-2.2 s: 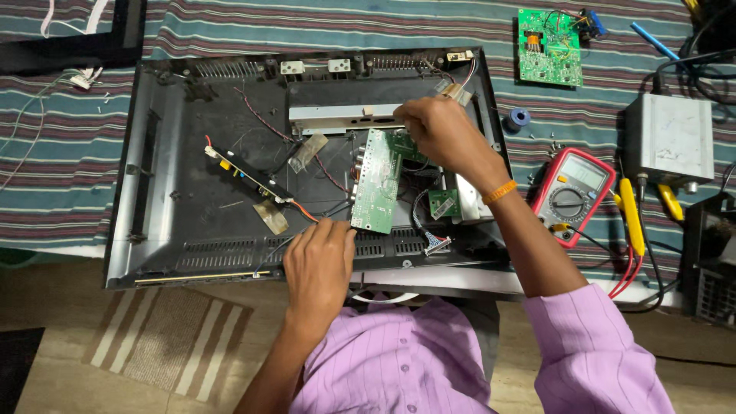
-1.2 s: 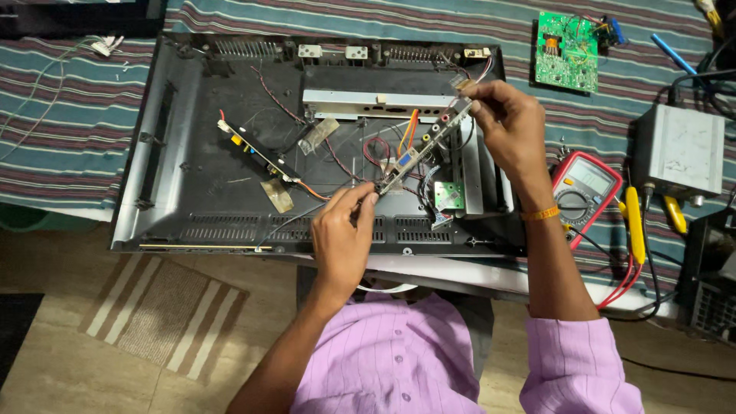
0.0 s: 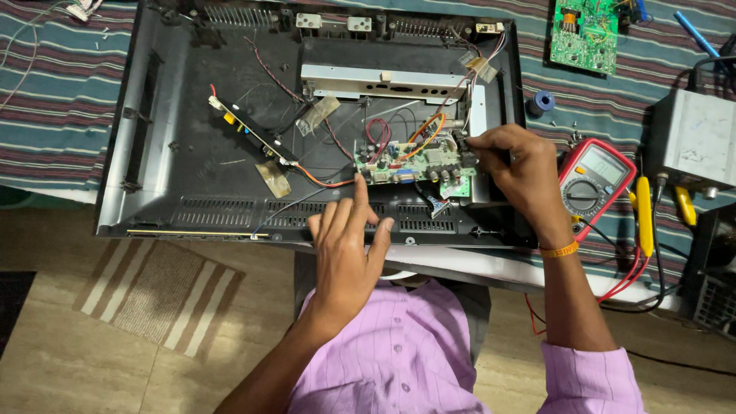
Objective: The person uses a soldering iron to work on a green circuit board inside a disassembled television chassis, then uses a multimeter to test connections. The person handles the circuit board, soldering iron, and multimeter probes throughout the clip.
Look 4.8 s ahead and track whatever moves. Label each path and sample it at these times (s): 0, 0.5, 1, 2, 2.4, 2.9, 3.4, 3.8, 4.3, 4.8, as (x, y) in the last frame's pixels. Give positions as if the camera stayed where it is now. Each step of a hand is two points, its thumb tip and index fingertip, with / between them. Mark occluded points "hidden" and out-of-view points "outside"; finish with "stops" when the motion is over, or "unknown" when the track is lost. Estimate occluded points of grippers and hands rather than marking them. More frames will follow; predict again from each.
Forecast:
green main circuit board with ports: (412, 156) (418, 164) (424, 166) (427, 160) (423, 157) (420, 157) (422, 157) (427, 152) (427, 146) (430, 153)
left hand: (390, 224)/(361, 175) (396, 235)/(367, 191) (402, 245)/(375, 203) (417, 208)/(409, 191) (412, 203)/(404, 191) (406, 199)/(398, 186) (405, 198)/(398, 183) (405, 194)/(397, 180) (405, 192)/(398, 178) (408, 198)/(400, 183)
right hand: (480, 155)/(473, 140) (484, 151)/(474, 137) (482, 147)/(477, 132) (471, 139)/(467, 128) (467, 139)/(462, 127) (524, 156)/(525, 138) (656, 224)/(664, 215) (554, 238)/(559, 232) (448, 226)/(430, 210) (471, 218)/(470, 206)

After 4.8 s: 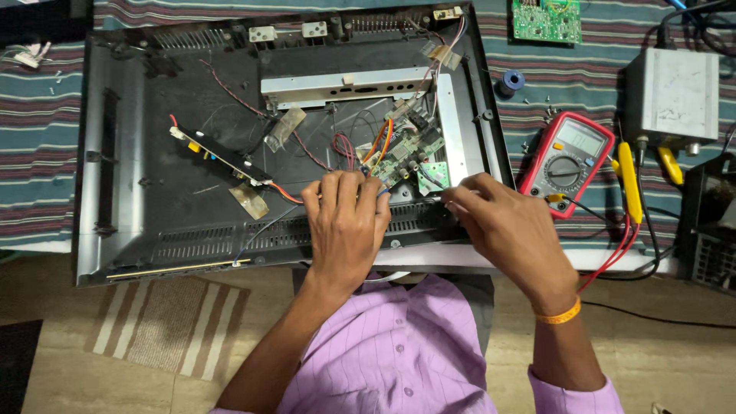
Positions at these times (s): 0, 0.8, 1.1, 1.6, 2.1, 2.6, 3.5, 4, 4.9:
green main circuit board with ports: (404, 149) (404, 161) (396, 174) stops
yellow test probe with red lead: (629, 183) (629, 183) (629, 183) (631, 185) (635, 235) (446, 345) (409, 345) (415, 345) (428, 337)
left hand: (387, 199)/(377, 185) (393, 214)/(386, 196) (398, 262)/(388, 245) (460, 358)/(459, 337) (473, 338)/(480, 311) (459, 381)/(462, 322) (435, 339)/(437, 319) (441, 336)/(446, 320) (456, 329)/(462, 315)
right hand: (454, 210)/(451, 197) (457, 218)/(455, 193) (587, 217)/(601, 205) (628, 199)/(647, 198) (630, 269)/(647, 251) (633, 192)/(639, 182) (617, 212)/(629, 204) (572, 213)/(569, 202) (731, 262)/outside

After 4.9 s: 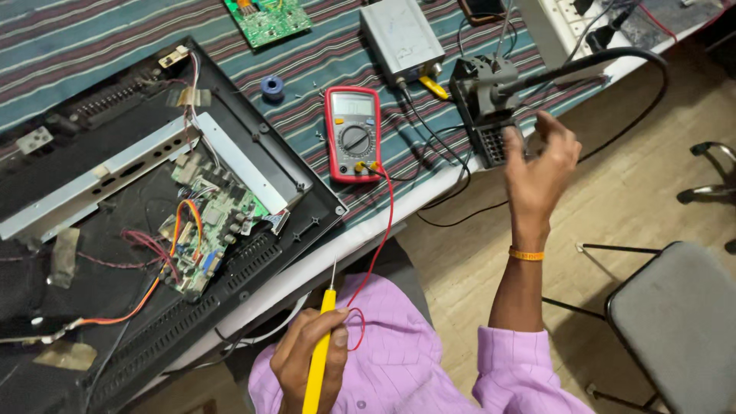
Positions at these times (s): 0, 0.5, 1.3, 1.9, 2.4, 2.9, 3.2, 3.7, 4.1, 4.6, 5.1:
yellow test probe with red lead: (319, 353) (308, 348) (278, 343) (294, 344) (293, 344) (275, 349) (260, 356) (217, 375) (198, 358) (191, 333) (184, 314)
yellow test probe with black lead: (434, 87) (434, 87) (434, 87) (440, 89) (446, 91) (636, 88) (534, 148) (408, 221) (333, 265) hidden hidden
black soldering iron stand: (488, 106) (527, 84) outside (394, 14) (401, 30) (401, 30) (401, 30) (401, 30) (401, 30) hidden hidden
left hand: (344, 325)/(341, 310) (332, 323)/(326, 307) (299, 321)/(294, 305) (316, 320)/(309, 303) (317, 318)/(312, 302) (301, 317)/(294, 298) (287, 322)/(278, 302) (241, 331)/(217, 306) (221, 320)/(216, 294) (190, 297)/(184, 276) (187, 303)/(174, 278)
right hand: (508, 132)/(540, 114) (503, 124)/(551, 104) (484, 14)/outside (401, 23)/outside (452, 98)/(461, 92) (609, 105)/(593, 95) (719, 141)/(703, 122) (657, 192)/(656, 175) (382, 249)/(377, 221) unknown

